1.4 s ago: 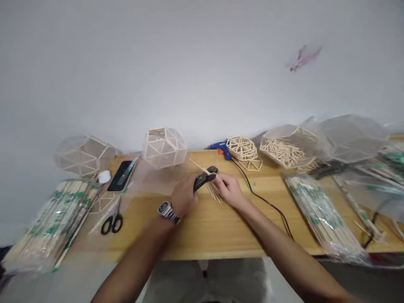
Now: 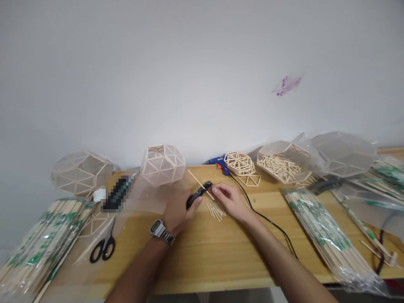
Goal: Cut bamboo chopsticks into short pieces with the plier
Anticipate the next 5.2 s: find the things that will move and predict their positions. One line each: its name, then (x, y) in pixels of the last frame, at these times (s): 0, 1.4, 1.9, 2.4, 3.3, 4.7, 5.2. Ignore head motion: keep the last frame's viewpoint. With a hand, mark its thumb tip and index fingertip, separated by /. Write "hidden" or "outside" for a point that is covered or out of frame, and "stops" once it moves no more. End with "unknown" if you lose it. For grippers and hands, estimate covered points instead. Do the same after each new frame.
black cutting pliers: (198, 194) (202, 194) (200, 195) (199, 194) (202, 192) (202, 195) (205, 205)
bamboo chopstick: (201, 184) (205, 183) (203, 182) (202, 182) (203, 181) (205, 185) (212, 191)
left hand: (200, 197)/(193, 204) (200, 199)/(198, 200) (200, 197)/(193, 204) (199, 197)/(193, 206) (203, 198)/(192, 202) (201, 197)/(192, 208) (209, 206)/(196, 216)

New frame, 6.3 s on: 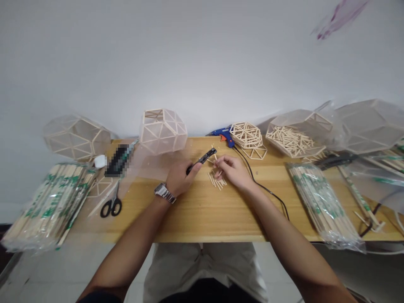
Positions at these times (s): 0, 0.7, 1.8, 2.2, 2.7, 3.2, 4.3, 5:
black cutting pliers: (201, 160) (201, 159) (189, 153) (190, 153) (189, 152) (186, 151) (171, 148) (180, 149)
bamboo chopstick: (214, 155) (212, 160) (203, 169) (203, 169) (203, 169) (201, 164) (195, 159) (198, 162)
short bamboo measuring stick: hidden hidden (211, 160) (213, 159) (213, 158) (213, 156) (204, 162) (201, 163)
left hand: (200, 163)/(193, 175) (200, 163)/(193, 173) (195, 162)/(193, 163) (195, 162)/(193, 164) (195, 162)/(192, 163) (193, 159)/(191, 160) (184, 154)/(182, 156) (189, 157)/(188, 159)
right hand: (212, 162)/(215, 166) (211, 162)/(213, 166) (213, 163)/(220, 175) (210, 165)/(218, 178) (215, 160)/(219, 172) (220, 162)/(220, 162) (209, 168)/(209, 169) (207, 169)/(207, 169)

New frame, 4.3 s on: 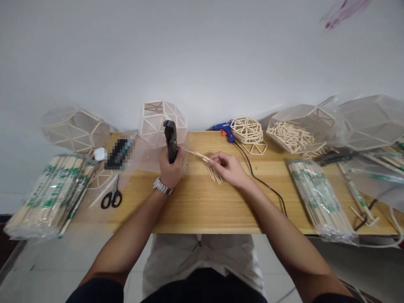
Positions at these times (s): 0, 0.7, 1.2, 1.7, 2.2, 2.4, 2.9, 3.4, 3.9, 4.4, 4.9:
black cutting pliers: (171, 141) (180, 143) (187, 145) (190, 147) (188, 147) (187, 146) (187, 146) (189, 147) (193, 149) (195, 149) (202, 157)
bamboo chopstick: (195, 153) (197, 156) (201, 159) (202, 160) (202, 159) (200, 159) (201, 159) (201, 160) (213, 149) (213, 149) (209, 152)
short bamboo measuring stick: (203, 157) (201, 157) (203, 157) (203, 157) (203, 157) (202, 157) (202, 157) (202, 158) (212, 146) (213, 147) (208, 149)
left hand: (184, 148)/(182, 150) (189, 151)/(188, 153) (193, 153)/(191, 155) (193, 155)/(192, 157) (194, 154)/(192, 156) (193, 154)/(191, 157) (195, 155)/(191, 157) (195, 154)/(192, 159) (196, 155)/(195, 156) (196, 156)/(194, 149) (200, 162)/(197, 155)
right hand: (209, 162)/(209, 163) (207, 163)/(207, 164) (206, 163)/(206, 163) (207, 163)/(206, 163) (207, 163)/(206, 162) (206, 163)/(206, 162) (206, 163)/(205, 162) (206, 163)/(206, 163) (216, 153)/(215, 155) stops

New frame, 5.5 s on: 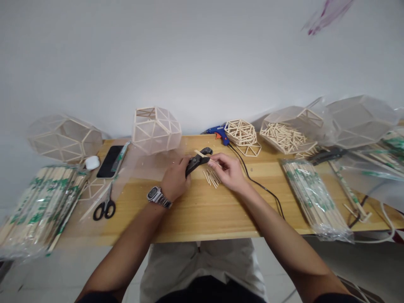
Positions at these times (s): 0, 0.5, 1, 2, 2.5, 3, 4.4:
left hand: (187, 172)/(194, 158) (185, 175)/(195, 158) (185, 176)/(195, 162) (188, 175)/(193, 168) (192, 172)/(194, 166) (191, 173)/(192, 170) (190, 172)/(191, 169)

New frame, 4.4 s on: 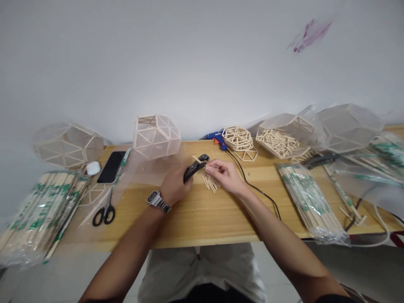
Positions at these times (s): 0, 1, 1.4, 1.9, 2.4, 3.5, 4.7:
black cutting pliers: (195, 167) (188, 161) (194, 165) (195, 168) (197, 167) (198, 168) (199, 178)
bamboo chopstick: (201, 162) (200, 159) (202, 160) (203, 165) (204, 164) (205, 164) (207, 170)
short bamboo measuring stick: (200, 160) (208, 161) (212, 165) hidden hidden hidden hidden
left hand: (189, 176)/(191, 174) (189, 167)/(186, 164) (196, 170)/(188, 176) (196, 171)/(188, 179) (197, 171)/(189, 180) (198, 172)/(190, 175) (203, 178)/(192, 186)
right hand: (205, 168)/(206, 173) (209, 165)/(211, 167) (214, 165)/(215, 163) (203, 169)/(205, 168) (204, 168)/(208, 171) (205, 167)/(208, 172) (206, 167)/(205, 172)

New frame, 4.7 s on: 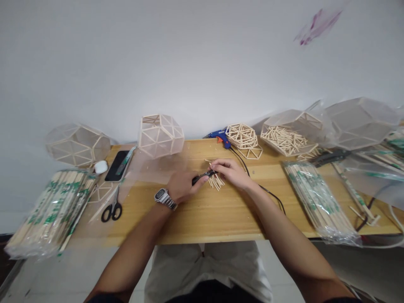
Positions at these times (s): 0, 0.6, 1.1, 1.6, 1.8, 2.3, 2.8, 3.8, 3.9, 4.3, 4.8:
black cutting pliers: (203, 176) (205, 176) (200, 166) (201, 166) (201, 166) (191, 155) (194, 157) (199, 161) stops
small bamboo offcut: hidden hidden (220, 155) (162, 117) (144, 115) hidden hidden hidden hidden hidden hidden
left hand: (206, 176)/(197, 184) (209, 178)/(195, 187) (202, 168)/(193, 181) (202, 166)/(193, 181) (202, 167)/(193, 181) (191, 159)/(190, 173) (194, 160)/(191, 172) (200, 165)/(190, 177) stops
right hand: (210, 166)/(209, 170) (210, 168)/(211, 171) (217, 155)/(218, 160) (163, 119)/(165, 122) (146, 113)/(147, 110) (205, 161)/(208, 152) (211, 175)/(212, 173) (223, 190)/(213, 176) (222, 190)/(212, 176) (221, 190)/(212, 175) (219, 191)/(206, 175)

